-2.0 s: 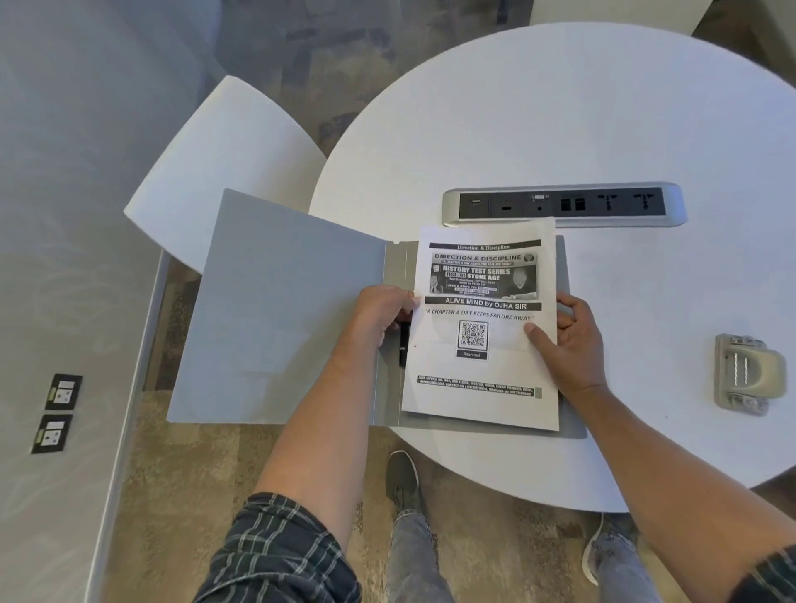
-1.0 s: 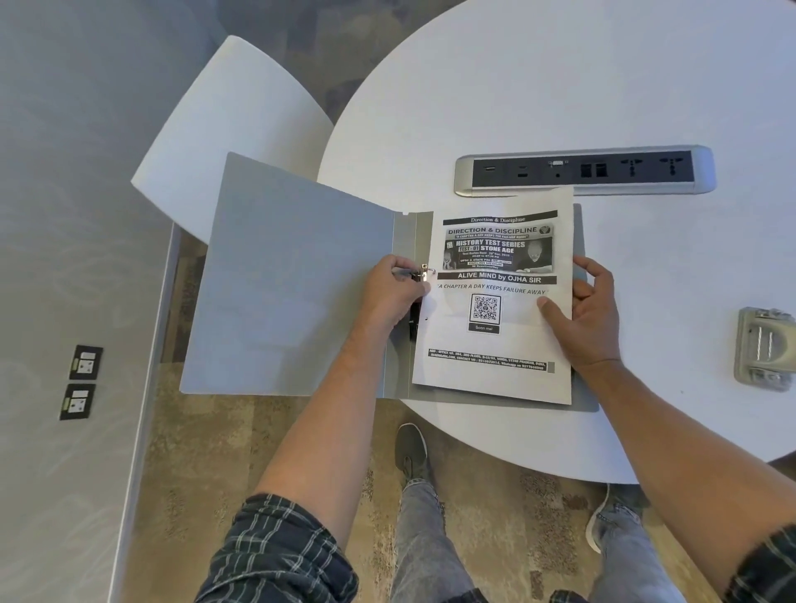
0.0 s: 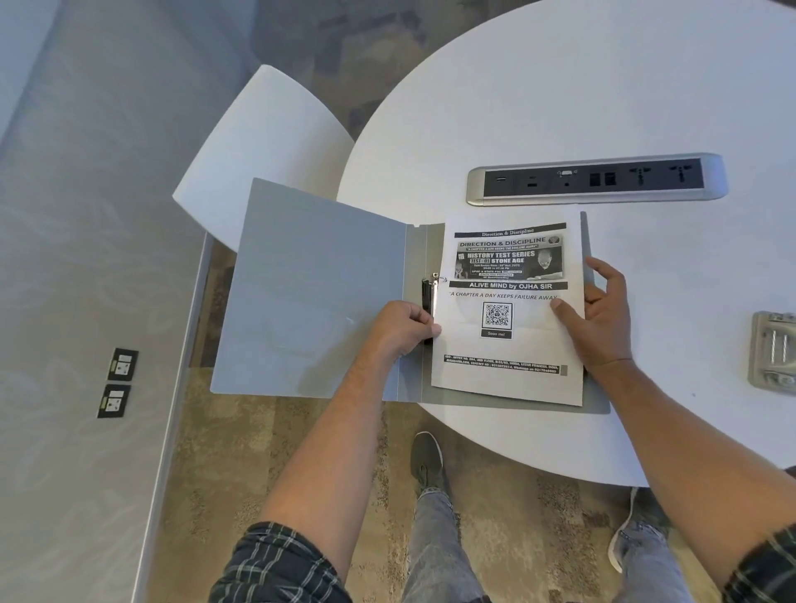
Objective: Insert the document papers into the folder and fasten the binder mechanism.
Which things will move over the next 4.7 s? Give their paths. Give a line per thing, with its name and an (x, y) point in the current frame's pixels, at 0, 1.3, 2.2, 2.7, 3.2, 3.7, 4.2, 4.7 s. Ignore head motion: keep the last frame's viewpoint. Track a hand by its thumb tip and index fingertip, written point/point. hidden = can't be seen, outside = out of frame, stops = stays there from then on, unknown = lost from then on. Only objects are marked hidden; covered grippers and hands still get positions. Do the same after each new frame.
left hand: (438, 332)/(432, 333) (433, 329)/(423, 318) (454, 351)/(442, 342) (434, 342)/(415, 336) (447, 326)/(421, 339) (416, 306)/(420, 327) (479, 320)/(453, 314) (469, 333)/(458, 334)
right hand: (555, 303)/(587, 267) (555, 308)/(575, 269) (527, 285)/(557, 261) (521, 292)/(562, 276) (523, 295)/(558, 279) (440, 262)/(433, 266) (476, 300)/(494, 293) (528, 350)/(572, 330)

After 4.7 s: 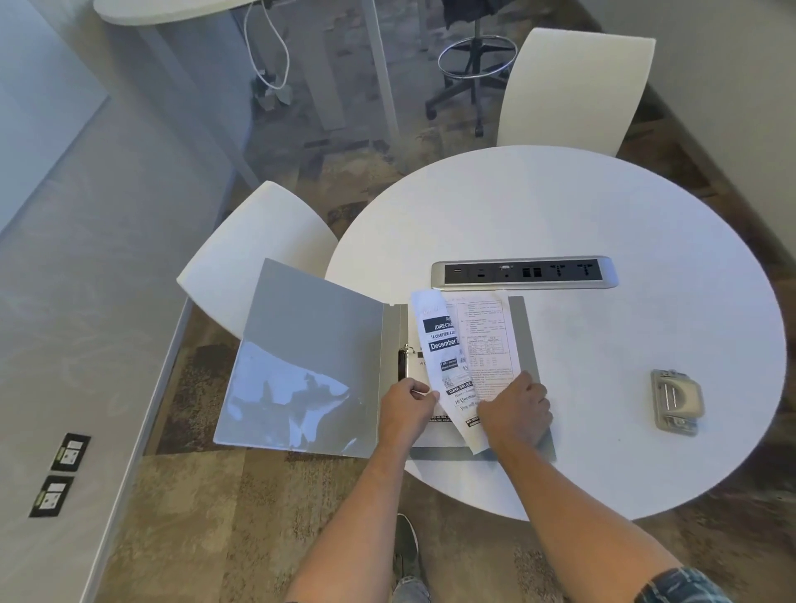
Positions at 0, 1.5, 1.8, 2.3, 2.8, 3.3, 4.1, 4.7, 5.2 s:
stack of printed papers: (463, 367) (449, 362) (450, 362) (452, 363) (454, 360) (454, 361) (456, 363) (419, 368) (412, 370)
left hand: (438, 392)/(429, 394) (469, 371)/(473, 376) (465, 374)/(467, 378) (466, 374)/(467, 380) (475, 369)/(475, 376) (475, 370)/(474, 375) (453, 355)/(450, 364) (316, 362)/(306, 339) (338, 381)/(342, 339)
right hand: (487, 407)/(520, 389) (467, 392)/(465, 375) (469, 400)/(472, 382) (464, 389)/(477, 372) (469, 388)/(479, 372) (471, 388)/(477, 376) (475, 372)/(480, 381) (525, 386)/(531, 393) (523, 385)/(525, 399)

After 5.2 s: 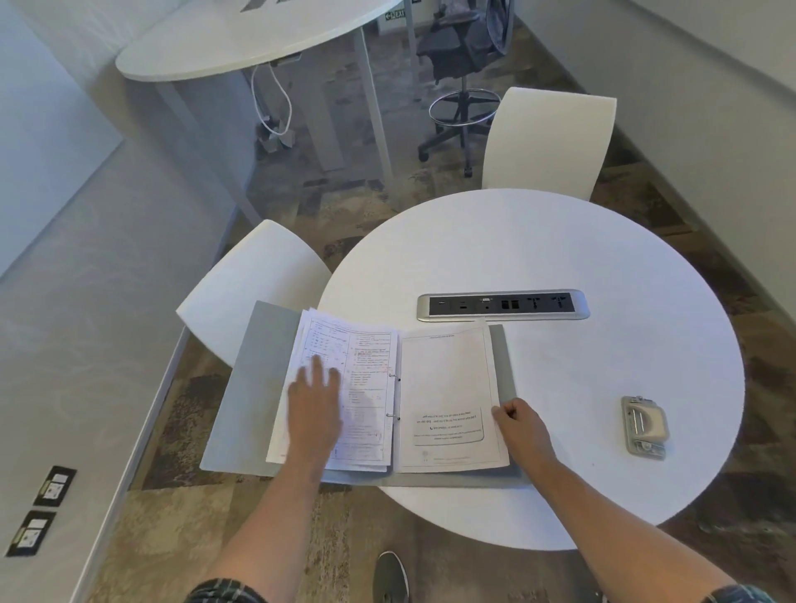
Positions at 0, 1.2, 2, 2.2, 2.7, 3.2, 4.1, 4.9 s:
grey ring binder folder: (377, 402) (377, 402) (382, 400) (384, 399) (385, 401) (375, 405) (428, 418) (428, 418)
stack of printed papers: (396, 397) (345, 386) (333, 394) (336, 395) (338, 400) (364, 388) (459, 399) (504, 424)
left hand: (325, 407)/(330, 367) (356, 421)/(350, 435) (325, 440)/(266, 424) (327, 433)/(271, 414) (311, 428)/(289, 446) (364, 401)/(360, 410) (410, 427)/(394, 411) (450, 446)/(444, 440)
right hand: (500, 411)/(502, 425) (398, 388)/(389, 390) (377, 471)/(374, 440) (379, 478)/(373, 435) (390, 489)/(379, 431) (396, 405)/(396, 408) (509, 425)/(509, 421) (462, 445)/(452, 415)

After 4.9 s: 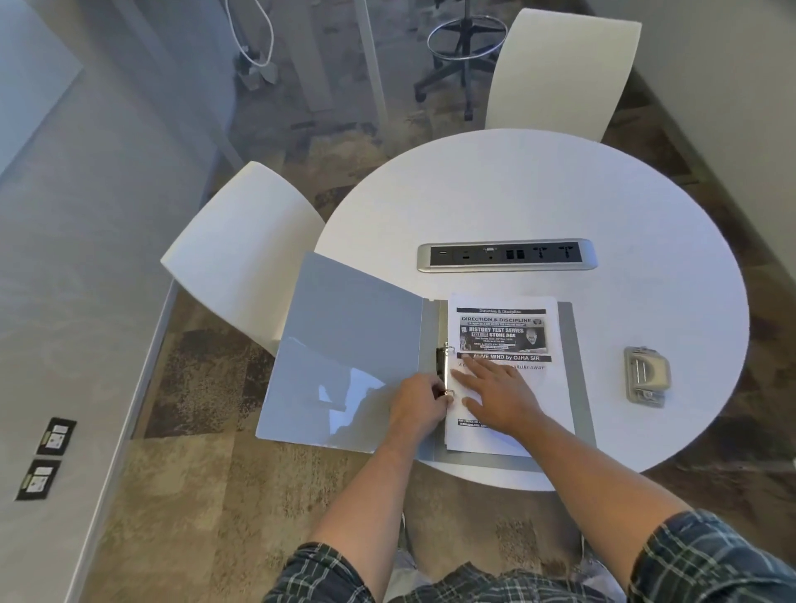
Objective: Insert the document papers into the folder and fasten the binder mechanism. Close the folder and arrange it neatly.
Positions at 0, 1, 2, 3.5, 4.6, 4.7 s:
grey ring binder folder: (430, 370) (430, 370) (430, 370) (430, 370) (486, 360) (504, 358)
left hand: (452, 396)/(446, 390) (441, 385)/(436, 384) (452, 382)/(447, 390) (454, 384)/(448, 391) (485, 351)/(487, 331) (492, 382)/(496, 342)
right hand: (464, 395)/(454, 366) (464, 401)/(449, 365) (453, 401)/(449, 368) (456, 387)/(464, 348) (550, 307)/(517, 307) (569, 312)/(537, 319)

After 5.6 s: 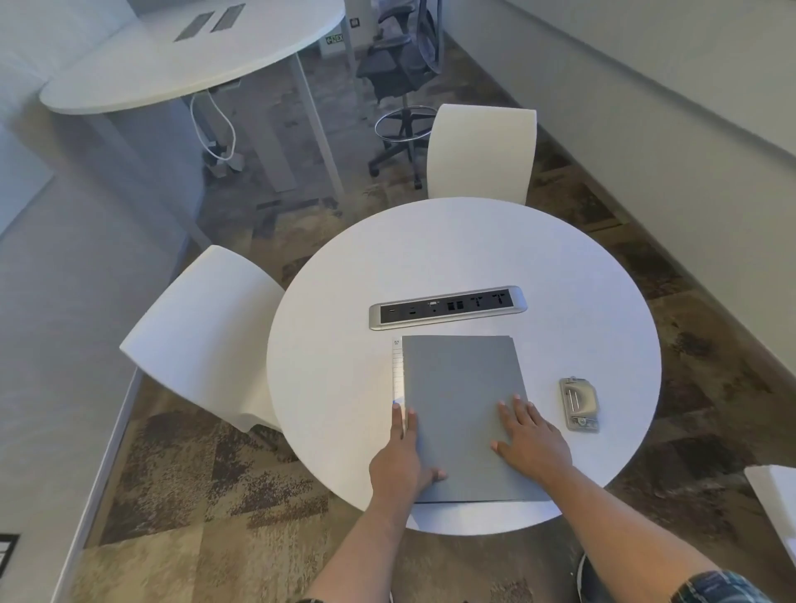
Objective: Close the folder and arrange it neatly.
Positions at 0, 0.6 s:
left hand: (446, 470)/(409, 404) (432, 452)/(405, 405)

